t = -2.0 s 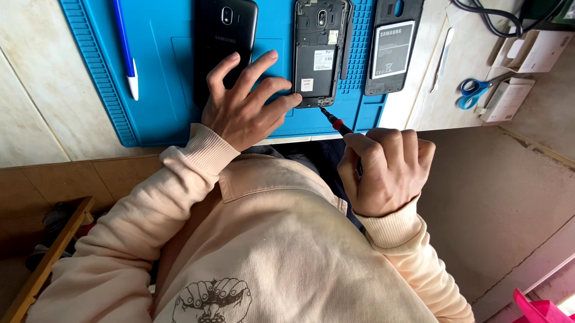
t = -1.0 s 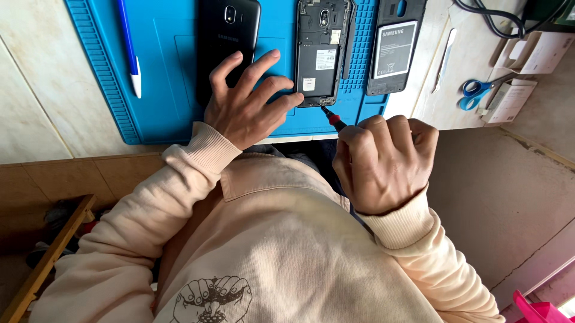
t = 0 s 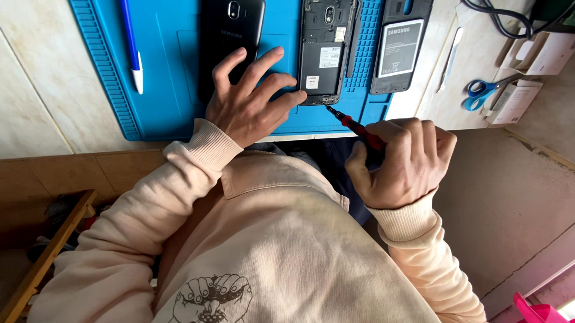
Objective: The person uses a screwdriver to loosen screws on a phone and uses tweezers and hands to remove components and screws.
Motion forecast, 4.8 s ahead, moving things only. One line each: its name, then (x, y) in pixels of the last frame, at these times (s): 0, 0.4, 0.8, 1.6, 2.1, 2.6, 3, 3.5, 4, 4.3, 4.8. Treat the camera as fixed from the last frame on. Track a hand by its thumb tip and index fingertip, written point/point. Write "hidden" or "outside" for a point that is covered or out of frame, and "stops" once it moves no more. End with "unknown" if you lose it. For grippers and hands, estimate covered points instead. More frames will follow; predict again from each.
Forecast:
right hand: (361, 140)/(376, 130) (362, 137)/(378, 127) (366, 138)/(376, 131) (366, 141)/(382, 130) (358, 134)/(381, 128) (360, 142)/(387, 129) (361, 136)/(381, 134) (365, 143)/(387, 123) (369, 135)/(385, 124) stops

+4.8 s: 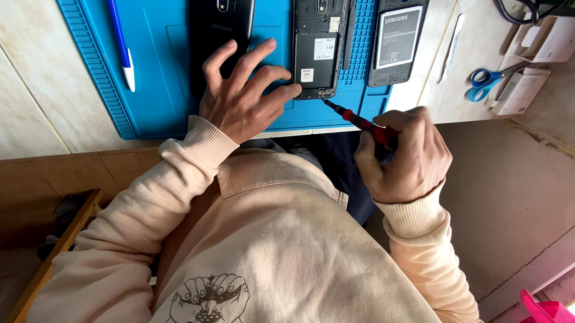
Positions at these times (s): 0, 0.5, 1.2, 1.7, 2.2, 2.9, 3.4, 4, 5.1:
red and black screwdriver: (363, 124) (364, 124) (363, 124) (364, 127) (369, 130) (372, 132) (374, 125) (381, 116) (367, 77)
left hand: (278, 79)/(294, 90) (281, 78)/(295, 90) (277, 80)/(294, 90) (279, 80)/(294, 90) (283, 87)/(294, 89) (286, 97)/(301, 89) stops
right hand: (368, 130)/(381, 120) (369, 129)/(384, 119) (365, 138)/(384, 120) (363, 130)/(381, 122) (358, 131)/(373, 127) (361, 132)/(376, 124) (365, 127)/(387, 117) (389, 120)/(397, 115) (359, 84)/(364, 86)

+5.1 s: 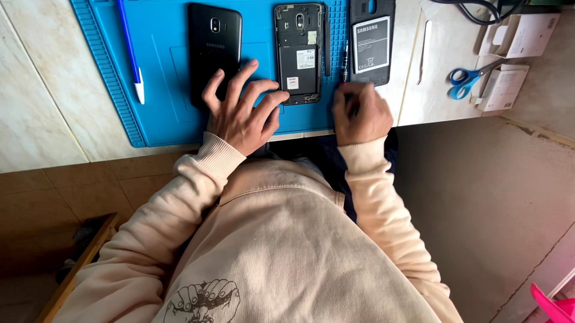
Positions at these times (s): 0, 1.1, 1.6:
red and black screwdriver: (344, 83) (343, 94) (343, 94)
black tweezers: (327, 41) (349, 60) (347, 113)
right hand: (341, 91)/(345, 92) (337, 56)/(350, 54) (341, 114)/(347, 104)

